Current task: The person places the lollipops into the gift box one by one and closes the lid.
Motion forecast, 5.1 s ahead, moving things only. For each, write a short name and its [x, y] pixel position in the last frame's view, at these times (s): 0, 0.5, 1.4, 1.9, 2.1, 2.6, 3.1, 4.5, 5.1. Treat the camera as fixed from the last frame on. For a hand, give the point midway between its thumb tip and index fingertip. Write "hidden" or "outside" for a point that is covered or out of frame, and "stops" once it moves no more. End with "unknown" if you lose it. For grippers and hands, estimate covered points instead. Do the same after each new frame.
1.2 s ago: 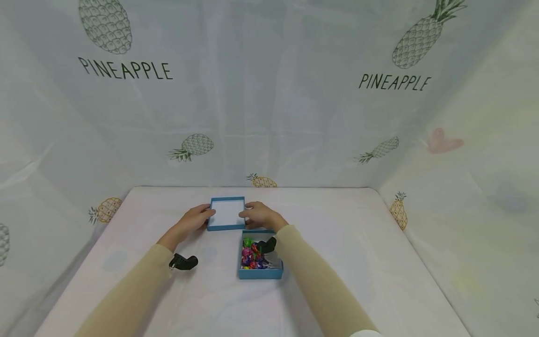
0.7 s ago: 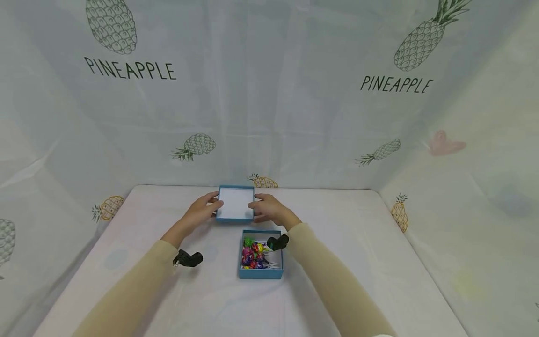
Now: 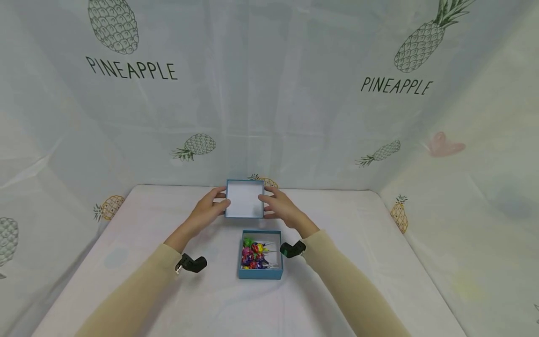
blue square gift box lid: [245, 199] [252, 201] [258, 204] [260, 206] [260, 207] [260, 208] [259, 210] [262, 222] [263, 226]
left hand: [226, 195] [232, 196] [239, 201] [242, 206] [242, 207] [240, 211] [240, 211] [242, 228] [244, 232]
right hand: [262, 192] [271, 193] [278, 199] [279, 206] [279, 208] [278, 211] [279, 213] [283, 232] [284, 236]

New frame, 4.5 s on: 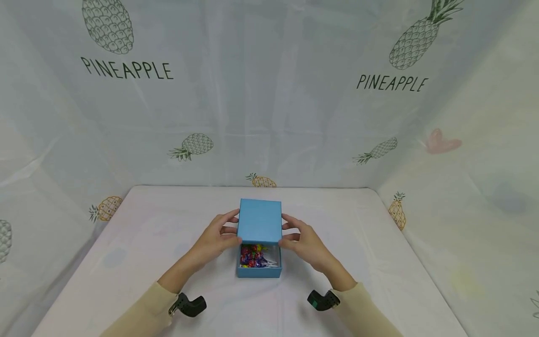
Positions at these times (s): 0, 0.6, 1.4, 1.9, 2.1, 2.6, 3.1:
blue square gift box lid: [259, 221] [261, 225] [263, 236] [262, 243] [262, 244] stops
left hand: [240, 226] [242, 231] [244, 242] [242, 247] [241, 249] stops
right hand: [281, 231] [282, 234] [284, 244] [284, 250] [283, 252] [281, 254] [280, 255]

